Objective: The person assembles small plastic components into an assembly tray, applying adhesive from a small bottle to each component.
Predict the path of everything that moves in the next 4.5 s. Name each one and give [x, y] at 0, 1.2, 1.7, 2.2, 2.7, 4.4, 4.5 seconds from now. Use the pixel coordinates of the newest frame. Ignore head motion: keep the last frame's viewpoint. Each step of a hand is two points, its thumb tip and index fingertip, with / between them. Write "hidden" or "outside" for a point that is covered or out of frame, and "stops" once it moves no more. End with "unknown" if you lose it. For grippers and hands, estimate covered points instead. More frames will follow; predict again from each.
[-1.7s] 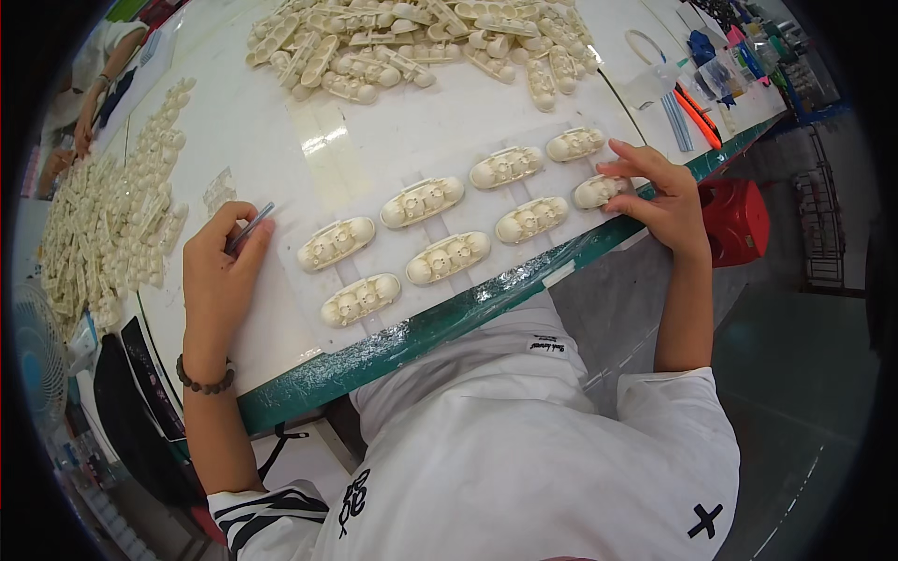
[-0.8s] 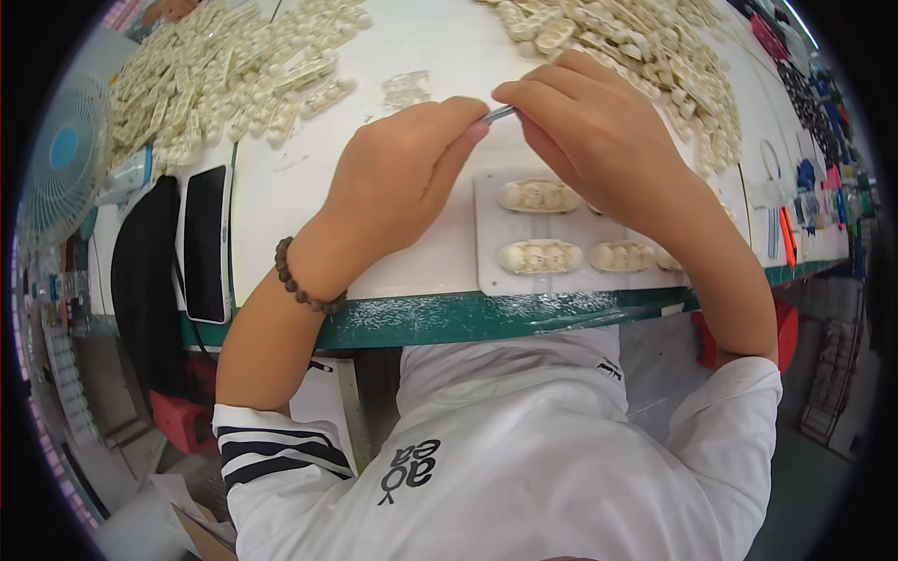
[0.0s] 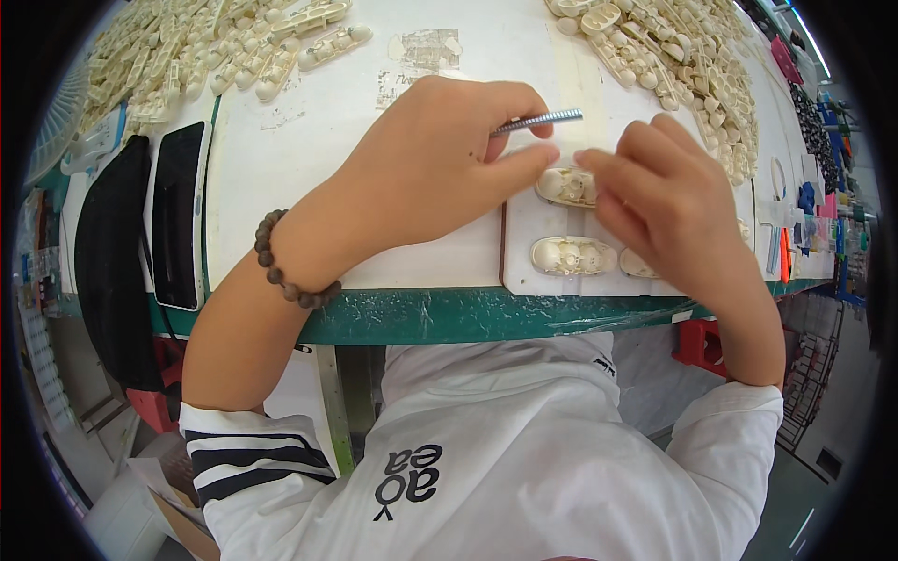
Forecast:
stack of small silver disc magnets: [530, 122] [589, 108] [586, 120] [600, 100] [603, 118] [604, 127] [603, 132]
left hand: [537, 141]/[531, 125] [577, 128]/[573, 144] [571, 140]/[569, 153] [550, 128]/[544, 105] [547, 138]/[548, 114] [546, 169]/[558, 133] [545, 171]/[557, 138]
right hand: [609, 185]/[601, 163] [624, 116]/[606, 73] [627, 125]/[611, 96] [689, 169]/[682, 146] [659, 182]/[653, 148] [679, 220]/[674, 185] [676, 225]/[671, 190]

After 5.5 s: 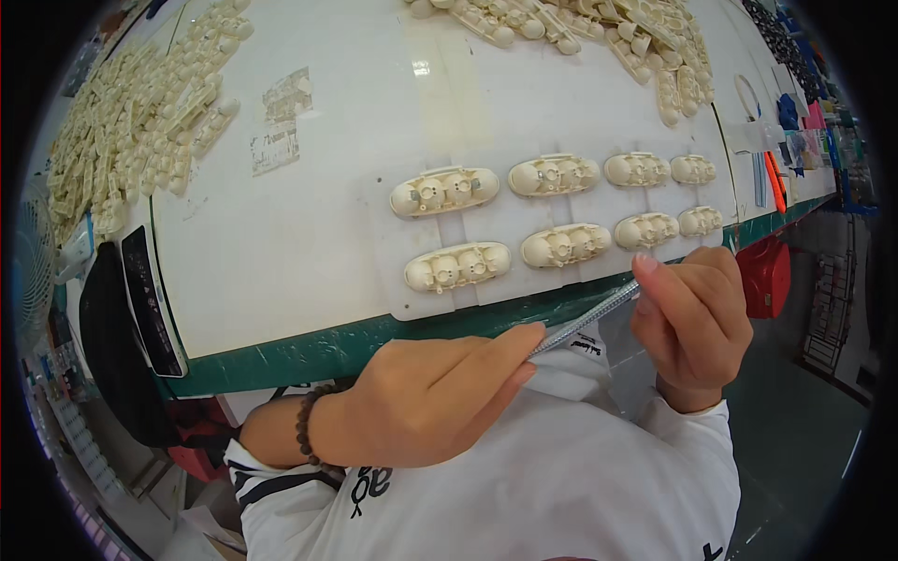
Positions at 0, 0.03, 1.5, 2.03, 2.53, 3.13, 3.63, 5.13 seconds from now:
stack of small silver disc magnets: [579, 321] [584, 320] [610, 294] [615, 294] [617, 296] [606, 289] [606, 290] hidden
left hand: [515, 364]/[538, 321] [525, 364]/[546, 321] [564, 335]/[578, 300] [568, 337]/[583, 300] [572, 337]/[585, 301] [565, 330]/[576, 295] [566, 331]/[578, 296] unknown
right hand: [639, 284]/[637, 252] [642, 287]/[640, 255] [652, 270]/[657, 238] [675, 190]/[678, 169] [663, 246]/[654, 211] [644, 269]/[646, 238] [672, 181]/[667, 154] [691, 178]/[688, 160]

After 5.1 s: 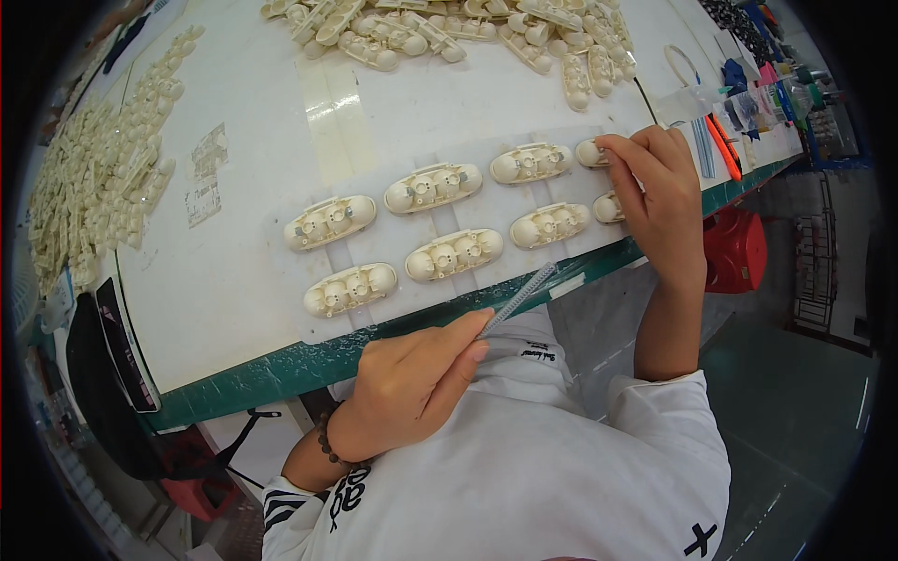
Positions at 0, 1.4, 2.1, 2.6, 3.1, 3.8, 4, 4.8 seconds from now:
stack of small silver disc magnets: hidden [513, 308] [503, 325] [398, 371] [406, 392] [412, 377] [423, 377] [432, 382]
right hand: [614, 160]/[606, 140] [658, 160]/[658, 138] [551, 300]/[522, 277] [439, 342]/[384, 325] [393, 289]/[338, 274] [462, 363]/[401, 353] [475, 362]/[414, 332] [461, 312]/[422, 298]

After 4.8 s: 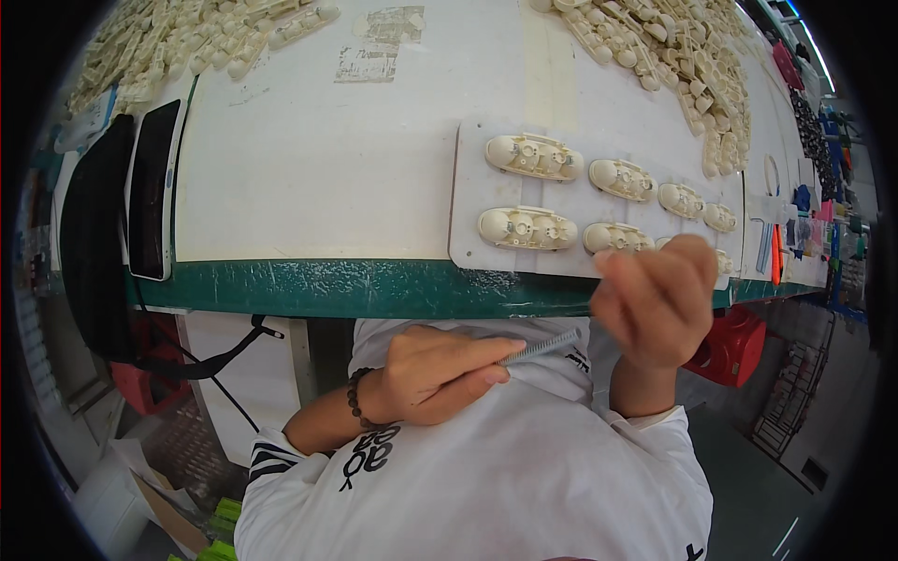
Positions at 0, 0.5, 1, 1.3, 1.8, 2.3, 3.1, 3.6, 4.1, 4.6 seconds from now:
stack of small silver disc magnets: [535, 351] [521, 330] [532, 321] [527, 341] [537, 339] [553, 344] [541, 351] [542, 341] [565, 339] [556, 343]
left hand: [502, 370]/[518, 337] [488, 353]/[499, 328] [497, 354]/[511, 322] [496, 364]/[509, 337] [509, 361]/[523, 333] [519, 367]/[534, 339] [508, 369]/[522, 344] [510, 362]/[525, 338] [531, 360]/[550, 334] [524, 362]/[543, 337]
right hand: [589, 294]/[595, 267] [574, 328]/[556, 287] [583, 296]/[574, 270] [593, 257]/[580, 220] [589, 340]/[577, 303] [597, 338]/[591, 300] [621, 295]/[633, 277] [633, 296]/[642, 261] [609, 335]/[610, 307] [647, 265]/[653, 233]

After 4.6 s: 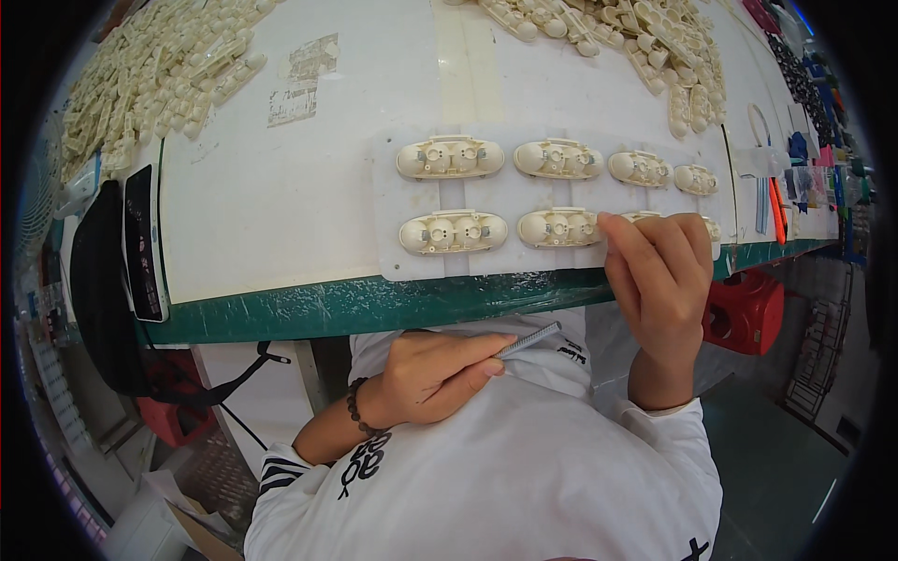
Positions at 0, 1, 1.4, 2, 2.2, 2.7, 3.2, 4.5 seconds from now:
stack of small silver disc magnets: [526, 342] [565, 343] [547, 339] [559, 341] [560, 336] [552, 334] [568, 338] [568, 346]
left hand: [496, 365]/[510, 337] [533, 363]/[550, 338] [518, 361]/[533, 336] [525, 362]/[541, 337] [531, 361]/[546, 334] [528, 362]/[541, 333] [539, 360]/[554, 334] [544, 363]/[557, 339]
right hand: [618, 247]/[612, 211] [604, 328]/[604, 312] [644, 246]/[649, 215] [603, 334]/[598, 304] [602, 335]/[595, 308] [675, 254]/[691, 230] [607, 333]/[605, 305] [695, 255]/[715, 229]

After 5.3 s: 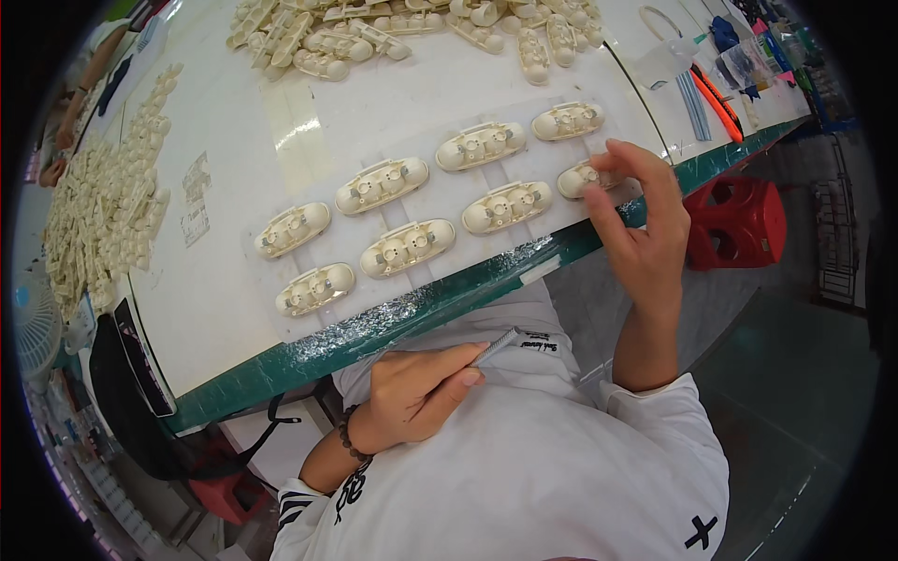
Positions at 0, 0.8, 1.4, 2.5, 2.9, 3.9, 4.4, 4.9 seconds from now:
stack of small silver disc magnets: [494, 348] [569, 226] [565, 202] [557, 286] stops
left hand: [474, 372]/[481, 344] [555, 272]/[555, 239] [551, 256]/[548, 221] [531, 326]/[537, 291] [529, 326]/[535, 291] [534, 325]/[544, 288] stops
right hand: [589, 190]/[610, 149] [616, 221]/[632, 206] [601, 215]/[621, 185] [608, 203]/[610, 180] [605, 191]/[595, 166] [603, 184]/[605, 167] [615, 182]/[610, 164] [597, 267]/[581, 241]

